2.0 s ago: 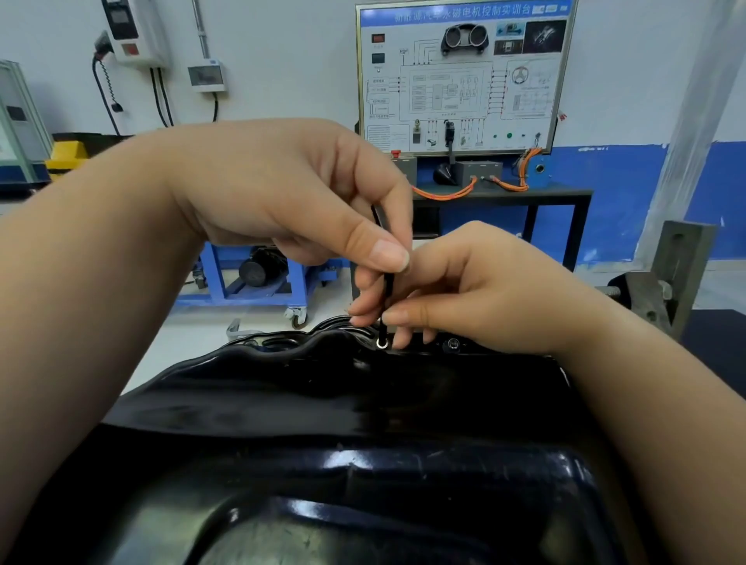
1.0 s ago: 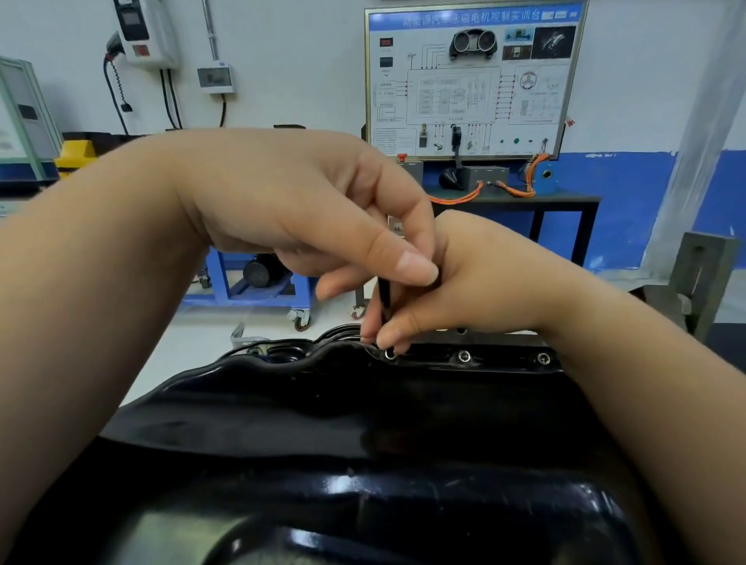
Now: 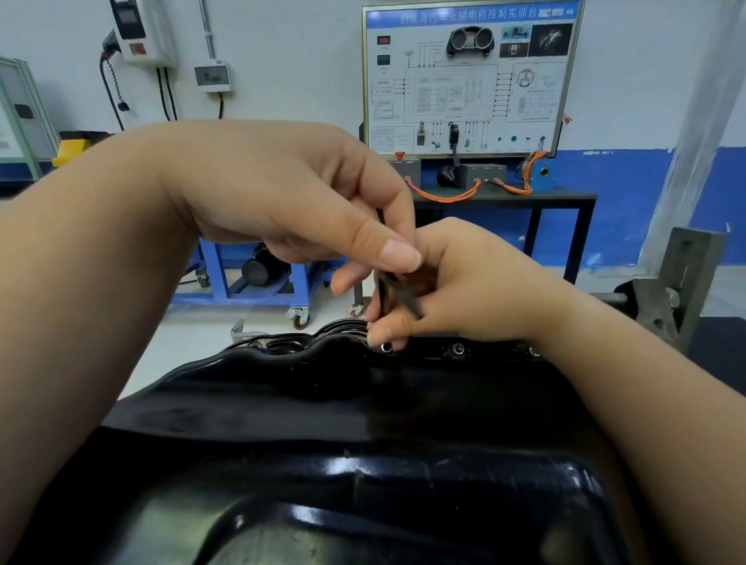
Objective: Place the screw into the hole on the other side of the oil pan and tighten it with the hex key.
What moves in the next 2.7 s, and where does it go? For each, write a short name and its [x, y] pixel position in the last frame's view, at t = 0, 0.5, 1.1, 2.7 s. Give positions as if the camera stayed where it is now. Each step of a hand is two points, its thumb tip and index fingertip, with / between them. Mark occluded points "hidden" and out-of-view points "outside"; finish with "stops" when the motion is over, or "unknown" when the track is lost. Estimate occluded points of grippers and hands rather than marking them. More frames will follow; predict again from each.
black L-shaped hex key: [384, 291] [387, 304] [379, 306] [388, 297]
left hand: [248, 217]/[368, 274] [350, 272]/[388, 270] [353, 278]/[391, 276] [367, 298]/[396, 292]
right hand: [368, 335]/[361, 297] [381, 322]/[354, 312] [360, 340]/[369, 302] [373, 336]/[360, 324]

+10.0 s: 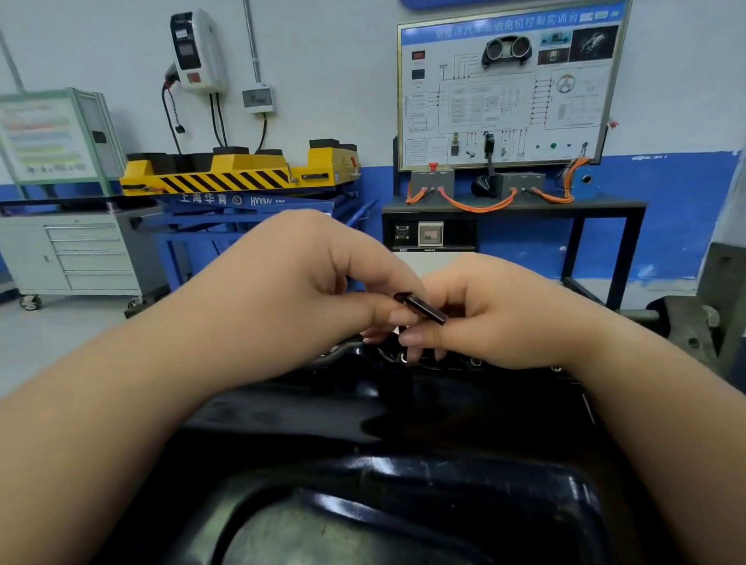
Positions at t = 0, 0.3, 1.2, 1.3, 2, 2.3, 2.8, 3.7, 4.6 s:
black L-shaped hex key: [409, 310] [405, 313] [402, 313] [407, 305] [389, 305] [391, 302] [395, 298] [406, 305] [406, 275]
left hand: [420, 325]/[471, 289] [427, 351]/[465, 309] [390, 293]/[425, 310] [393, 285]/[426, 305] [400, 248]/[406, 300] [427, 241]/[401, 318] [434, 241]/[388, 318] [404, 233]/[407, 276] [354, 271]/[382, 241]
right hand: [390, 335]/[388, 345] [382, 343]/[384, 346] [387, 347]/[388, 326] [396, 338]/[388, 320] [435, 261]/[391, 321] [391, 290]/[366, 323] [405, 297]/[383, 317] [393, 352]/[391, 343] [381, 317]/[385, 308]

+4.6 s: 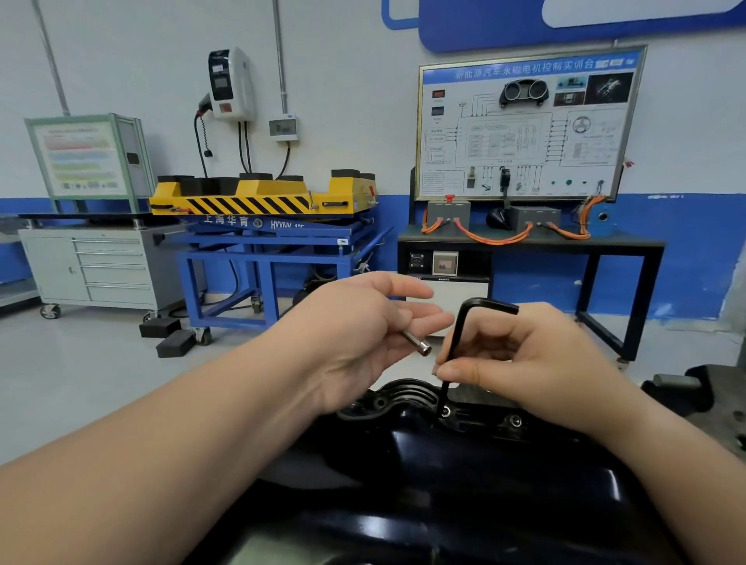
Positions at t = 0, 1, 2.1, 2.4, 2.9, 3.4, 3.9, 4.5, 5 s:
black L-shaped hex key: [457, 338] [493, 322] [588, 250] [572, 261] [559, 269] [524, 264] [385, 300] [365, 318] [371, 336]
silver socket-head screw: [416, 343] [447, 324] [442, 327] [441, 330] [439, 331] [424, 338] [375, 384] [375, 396] [358, 396]
left hand: [399, 325]/[431, 299] [438, 287]/[476, 294] [455, 338]/[462, 327] [449, 342]/[456, 333] [447, 345]/[450, 338] [432, 351]/[436, 338] [384, 393]/[377, 380] [377, 390]/[379, 386] [356, 378]/[361, 384]
right hand: [433, 379]/[435, 368] [449, 337]/[466, 330] [561, 244]/[554, 254] [536, 261]/[531, 271] [523, 264]/[502, 286] [484, 269]/[473, 292] [365, 317]/[371, 334] [346, 337]/[354, 353] [340, 362]/[357, 364]

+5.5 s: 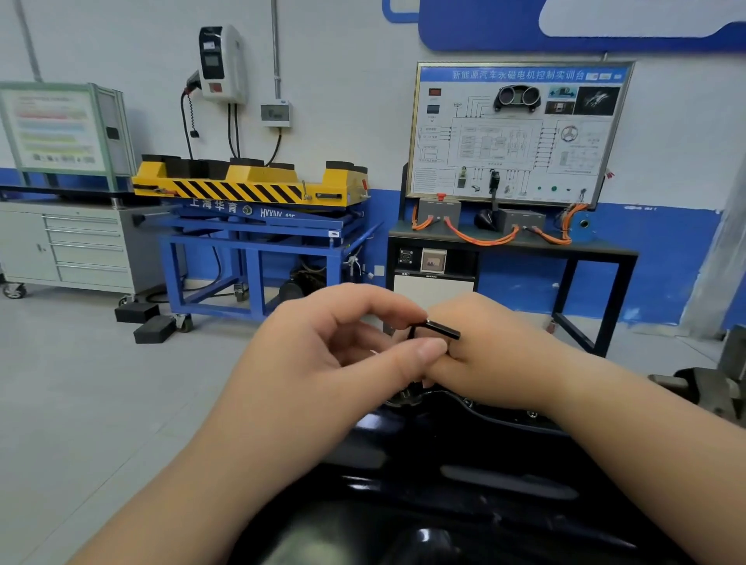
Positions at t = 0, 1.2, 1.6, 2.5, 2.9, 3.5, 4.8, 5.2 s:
black L-shaped hex key: [417, 331] hidden hidden [383, 340] [392, 336] [385, 370] [395, 351] [400, 372]
left hand: [456, 359]/[444, 324] [419, 344]/[431, 339] [413, 333]/[408, 335] [443, 353]/[374, 324] [426, 349]/[392, 350] [376, 367]/[440, 349] [429, 392]/[421, 322] [406, 381]/[416, 360]
right hand: [392, 355]/[424, 373] [400, 364]/[400, 375] [387, 366]/[394, 373] [388, 374]/[390, 386] [395, 373]/[415, 383] [389, 374]/[378, 380] [390, 381]/[391, 380] [372, 390]/[386, 373]

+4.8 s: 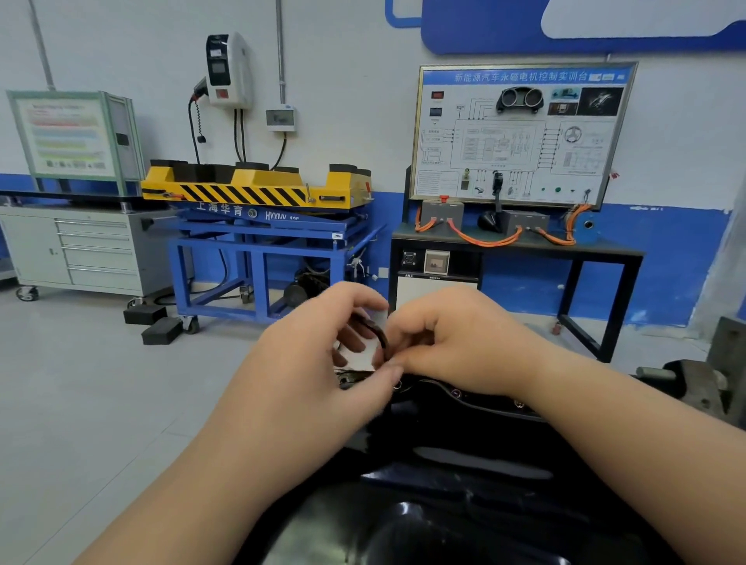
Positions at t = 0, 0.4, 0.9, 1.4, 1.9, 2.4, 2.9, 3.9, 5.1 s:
black L-shaped hex key: [380, 337] [385, 357] [380, 341] [387, 344] [383, 336] [368, 357] [383, 351] [381, 350] [383, 336]
left hand: [409, 373]/[402, 307] [389, 363]/[398, 343] [406, 372]/[395, 317] [385, 354]/[397, 346] [400, 359]/[381, 308] [391, 360]/[388, 357] [397, 361]/[384, 355] [383, 353]/[387, 349] [411, 371]/[396, 311]
right hand: [378, 367]/[378, 366] [360, 375]/[375, 360] [380, 365]/[375, 366] [366, 371]/[373, 358] [376, 369]/[389, 374] [378, 371]/[363, 371] [364, 374]/[398, 360] [369, 371]/[373, 366] [376, 364]/[385, 362]

